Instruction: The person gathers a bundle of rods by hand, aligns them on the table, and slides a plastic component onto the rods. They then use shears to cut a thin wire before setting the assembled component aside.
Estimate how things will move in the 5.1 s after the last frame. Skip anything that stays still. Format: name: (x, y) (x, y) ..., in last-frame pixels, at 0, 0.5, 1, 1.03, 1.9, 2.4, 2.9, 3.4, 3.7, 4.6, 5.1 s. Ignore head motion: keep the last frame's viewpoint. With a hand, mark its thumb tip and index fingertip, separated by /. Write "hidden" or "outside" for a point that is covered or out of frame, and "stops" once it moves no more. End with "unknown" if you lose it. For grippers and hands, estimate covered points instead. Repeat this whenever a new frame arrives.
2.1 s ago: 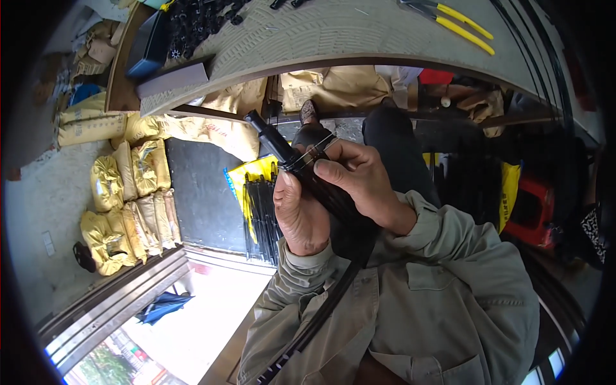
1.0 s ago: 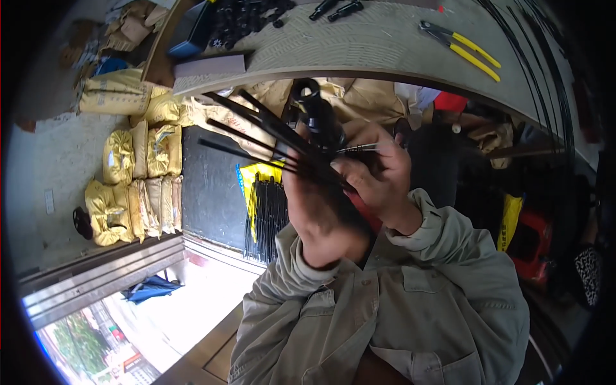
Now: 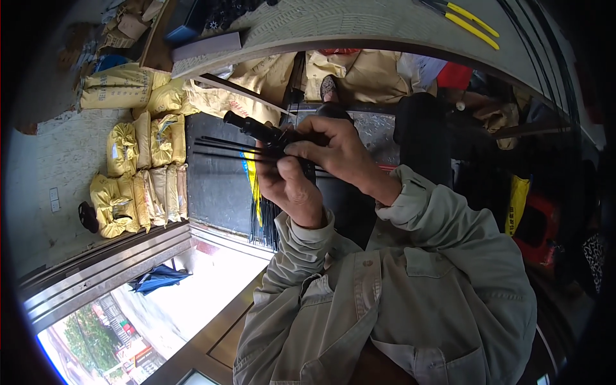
bundle of black umbrella ribs with plastic runner: (287, 151) (282, 164) (283, 154) (284, 154) (289, 160) (287, 163) (286, 166) (286, 174) (296, 163) (329, 158) (327, 142)
left hand: (272, 155)/(270, 134) (259, 158)/(260, 143) (260, 153)/(263, 138) (259, 152)/(264, 138) (259, 160)/(277, 136) (261, 173)/(278, 143) (268, 176)/(294, 152) (277, 191)/(298, 153) (334, 161)/(317, 149) (364, 161)/(355, 150) (365, 151)/(353, 142)
right hand: (290, 154)/(294, 144) (289, 166)/(295, 153) (291, 153)/(296, 145) (292, 152)/(297, 145) (297, 162)/(301, 153) (299, 172)/(301, 163) (297, 179)/(303, 150) (307, 179)/(308, 146) (319, 169)/(312, 139) (414, 90)/(420, 81) (462, 36)/(463, 36)

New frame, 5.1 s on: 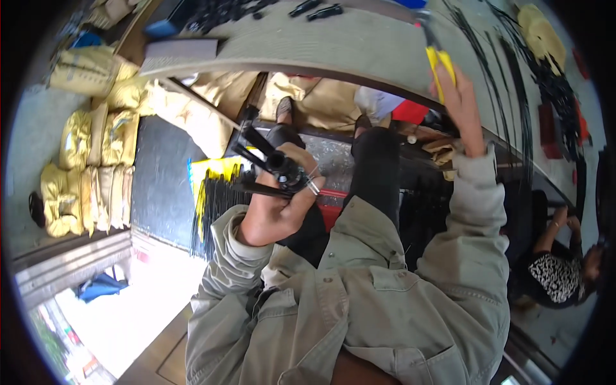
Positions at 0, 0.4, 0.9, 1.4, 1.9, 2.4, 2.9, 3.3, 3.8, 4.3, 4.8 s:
bundle of black umbrella ribs with plastic runner: (283, 173) (301, 203) (295, 201) (289, 189) (302, 233) (297, 232) (294, 218) (289, 206) (255, 212) (252, 203) (258, 214)
yellow-handled cutting pliers: (436, 56) (370, 175) (367, 161) (358, 187) (373, 238) (367, 238) (361, 209) (349, 198) (315, 154) (375, 154) (308, 139)
left hand: (319, 185)/(308, 176) (324, 210)/(315, 196) (317, 203)/(313, 189) (312, 197)/(301, 183) (322, 248)/(336, 212) (321, 254)/(332, 215) (327, 248)/(328, 199) (325, 231)/(309, 176) (294, 203)/(261, 151) (291, 195)/(253, 148) (289, 203)/(263, 154)
right hand: (426, 80)/(427, 80) (388, 145)/(386, 145) (370, 134)/(352, 131) (374, 166)/(372, 164) (399, 240)/(382, 213) (404, 272)/(379, 239) (395, 223)/(378, 202) (367, 202)/(358, 191) (290, 216)/(294, 186) (309, 202)/(319, 189) (295, 194)/(297, 181)

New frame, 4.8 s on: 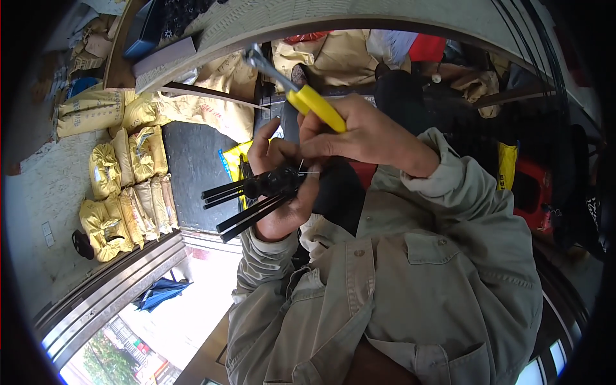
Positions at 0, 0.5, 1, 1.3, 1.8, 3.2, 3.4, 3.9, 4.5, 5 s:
bundle of black umbrella ribs with plastic runner: (276, 185) (264, 176) (264, 181) (256, 182) (253, 172) (239, 141) (235, 145) (234, 153) (236, 142) (298, 135)
yellow-handled cutting pliers: (297, 92) (337, 119) (346, 155) (343, 152) (340, 137) (313, 174) (315, 154) (324, 129) (315, 120) outside
left hand: (309, 167)/(266, 122) (297, 155)/(248, 112) (303, 171)/(271, 117) (306, 201)/(295, 149) (300, 184)/(291, 140) (208, 160)/(275, 126) (205, 164)/(266, 131) (212, 167)/(262, 130) (209, 152)/(254, 118) (284, 129)/(320, 115)
right hand: (310, 156)/(310, 141) (346, 94)/(323, 83) (369, 152)/(351, 129) (383, 178)/(353, 126) (378, 134)/(361, 112) (347, 196)/(351, 216) (335, 182)/(337, 180) (348, 152)/(352, 132) (333, 129)/(338, 115) outside

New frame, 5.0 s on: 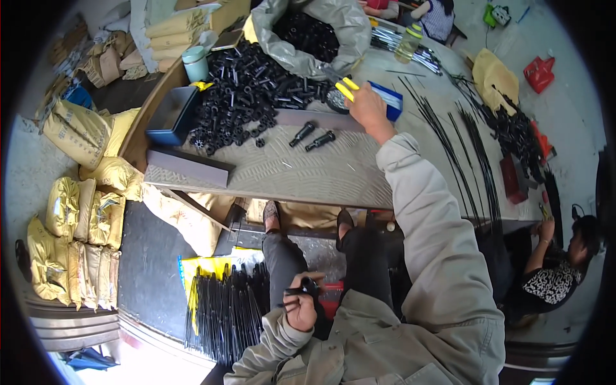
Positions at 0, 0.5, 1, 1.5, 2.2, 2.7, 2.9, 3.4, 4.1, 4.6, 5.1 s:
bundle of black umbrella ribs with plastic runner: (303, 291) (290, 283) (260, 278) (311, 315) (306, 319) (281, 314) (281, 311) (281, 318) (292, 318) (290, 303) (288, 304)
yellow-handled cutting pliers: (342, 84) (335, 84) (352, 115) (365, 260) (365, 274) (348, 286) (347, 284) (340, 290) (363, 298) (355, 283) (364, 171)
left hand: (299, 288)/(316, 275) (288, 287)/(306, 271) (263, 282)/(286, 264) (312, 328)/(321, 297) (312, 328)/(312, 296) (282, 322)/(296, 291) (282, 324)/(300, 293) (290, 325)/(296, 285) (291, 329)/(316, 299) (300, 312)/(310, 288) (294, 302)/(289, 286)
right hand: (347, 101)/(353, 97) (341, 99)/(344, 93) (345, 145)/(344, 148) (343, 317)/(335, 304) (323, 313)/(324, 307) (370, 278)/(363, 274) (366, 275)/(361, 268) (371, 281)/(362, 273) (390, 308)/(374, 302) (387, 289)/(377, 286) (366, 202)/(371, 186)

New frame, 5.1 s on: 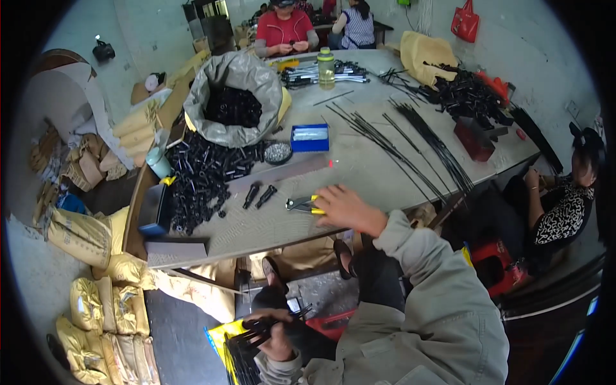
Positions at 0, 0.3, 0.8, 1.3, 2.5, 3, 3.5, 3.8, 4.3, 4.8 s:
bundle of black umbrella ribs with plastic runner: (265, 327) (255, 310) (335, 273) (320, 287) (263, 310) (302, 276) (315, 266) (312, 265) (305, 269) (298, 269)
small black plastic notched ring: (222, 214) (222, 214) (222, 214) (222, 214) (221, 215) (293, 260) (309, 253) (308, 255) (302, 257) (302, 261)
left hand: (267, 324)/(264, 313) (170, 326)/(183, 313) (313, 294)/(316, 281) (319, 290)/(312, 276) (271, 313)/(267, 301) (312, 278)/(298, 263) (324, 267)/(312, 257) (324, 268)/(311, 259) (313, 269)/(299, 259) (303, 275)/(291, 259)
right hand: (318, 230)/(317, 214) (317, 337)/(304, 325) (329, 279)/(321, 277) (318, 302)/(307, 276) (223, 220)/(218, 213) (302, 259)/(294, 252) (317, 250)/(316, 247) (318, 256)/(318, 249) (305, 269)/(304, 251) (308, 263)/(302, 257)

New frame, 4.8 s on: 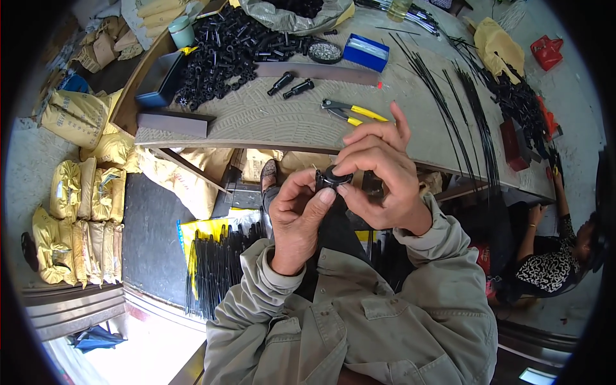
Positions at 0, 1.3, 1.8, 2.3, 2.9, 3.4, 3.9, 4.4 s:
bundle of black umbrella ribs with plastic runner: (327, 185) (280, 257) (273, 248) (276, 222) (274, 255) (289, 251) (272, 246) (274, 247)
yellow-handled cutting pliers: (354, 114) (354, 114) (354, 114) (354, 114) (354, 114) (354, 114) (356, 109) (334, 210)
small black plastic notched ring: (337, 176) (303, 263) (296, 248) (287, 222) (289, 256) (297, 252) (260, 255) (261, 254)
left hand: (329, 194)/(321, 169) (274, 258)/(278, 238) (267, 253)/(271, 236) (273, 233)/(265, 208) (288, 264)/(275, 236) (306, 272)/(307, 240) (267, 258)/(291, 241) (269, 258)/(286, 238)
right hand: (344, 182)/(344, 171) (298, 269)/(304, 242) (284, 253)/(291, 236) (280, 230)/(288, 208) (288, 252)/(286, 240) (323, 217)/(317, 204) (361, 121)/(368, 114) (336, 183)/(325, 187)

